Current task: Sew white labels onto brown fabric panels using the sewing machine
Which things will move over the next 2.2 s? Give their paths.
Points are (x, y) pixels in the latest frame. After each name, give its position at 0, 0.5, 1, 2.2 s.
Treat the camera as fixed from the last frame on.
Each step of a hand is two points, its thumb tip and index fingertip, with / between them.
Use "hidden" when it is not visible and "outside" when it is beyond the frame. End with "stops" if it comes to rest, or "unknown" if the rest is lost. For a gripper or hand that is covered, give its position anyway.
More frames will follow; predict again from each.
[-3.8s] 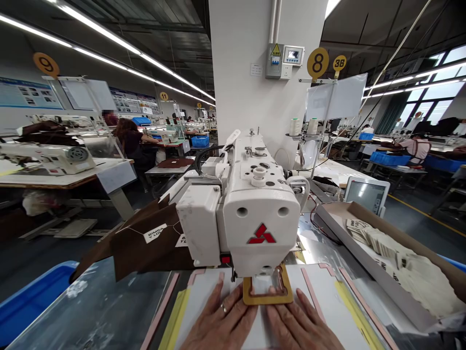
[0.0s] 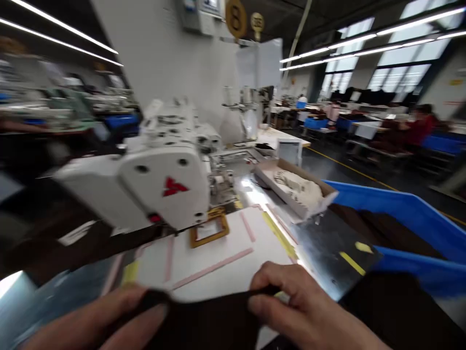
brown fabric panel: (204, 326) (194, 299) (205, 262) (206, 249)
right hand: (251, 302)/(253, 306) (235, 251)/(239, 255) (236, 236)/(235, 239) (230, 243)/(222, 233)

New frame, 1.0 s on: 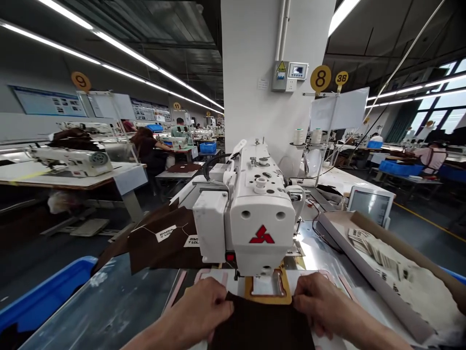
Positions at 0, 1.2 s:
brown fabric panel: (264, 328) (265, 305)
left hand: (228, 313)/(209, 324) (235, 339)/(249, 286)
right hand: (301, 307)/(301, 311) (292, 313)/(283, 290)

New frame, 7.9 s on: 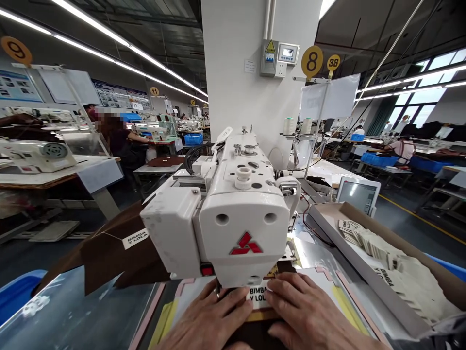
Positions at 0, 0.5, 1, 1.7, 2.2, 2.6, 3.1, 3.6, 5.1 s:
brown fabric panel: (258, 329) (255, 331) (248, 332) (246, 334) (249, 332) (249, 337) (250, 338) (238, 333) (229, 343)
white printed label: (259, 295) (256, 295) (250, 295) (248, 297) (249, 296) (248, 298) (251, 299) stops
left hand: outside/(255, 308) outside/(258, 307) outside/(263, 307) (231, 340)/(253, 300) (241, 345)/(257, 302) (235, 339)/(254, 304) (238, 339)/(258, 312) (211, 344)/(235, 311) outside/(233, 313)
right hand: (269, 327)/(265, 302) (261, 343)/(257, 299) (252, 341)/(253, 295) (249, 349)/(247, 302) outside/(245, 305) (253, 349)/(245, 304) (265, 331)/(250, 317) (262, 336)/(248, 315) (263, 337)/(244, 313)

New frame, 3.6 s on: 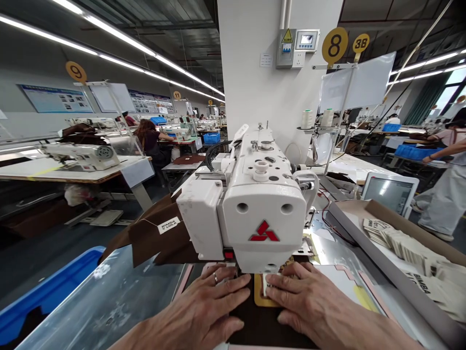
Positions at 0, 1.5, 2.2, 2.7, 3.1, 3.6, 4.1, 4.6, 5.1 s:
brown fabric panel: (256, 309) (252, 312) (258, 292) (256, 293) (250, 307) (249, 313) (261, 311) (260, 312) (265, 310)
white printed label: (269, 285) (270, 286) (268, 273) (268, 274) (258, 282) (251, 285) (258, 284) (256, 284) (254, 285)
left hand: (232, 319)/(253, 293) (234, 327)/(252, 295) (237, 294)/(254, 273) (234, 295)/(252, 275) (210, 318)/(231, 290) (234, 325)/(249, 296) (253, 328)/(271, 284) (250, 330)/(268, 290) (249, 331)/(266, 291)
right hand: (279, 319)/(265, 299) (279, 320)/(262, 297) (277, 289)/(267, 285) (280, 292)/(265, 281) (284, 319)/(269, 291) (265, 339)/(255, 300) (270, 348)/(264, 301) (267, 344)/(263, 304) (283, 347)/(276, 311)

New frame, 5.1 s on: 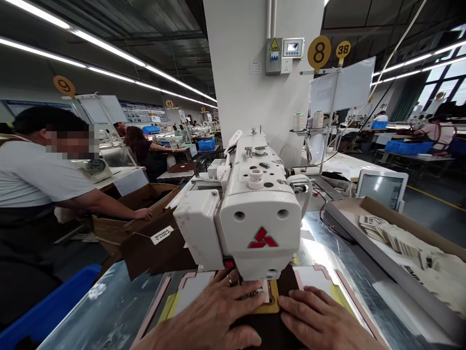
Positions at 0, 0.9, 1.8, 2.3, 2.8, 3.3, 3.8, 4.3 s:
brown fabric panel: (269, 318) (264, 315) (266, 297) (266, 298) (264, 311) (275, 313) (267, 343) outside
white printed label: (256, 293) (256, 292) (262, 281) (263, 282) (274, 288) (274, 288) (264, 333) outside
left hand: (254, 341)/(270, 298) (251, 344)/(270, 300) (253, 318)/(264, 280) (251, 317)/(261, 278) (229, 340)/(243, 306) (246, 349)/(257, 330) outside outside
right hand: outside/(280, 318) (281, 349)/(278, 317) (288, 335)/(278, 307) (291, 341)/(281, 313) (290, 341)/(287, 321) (299, 335)/(301, 328) outside unknown

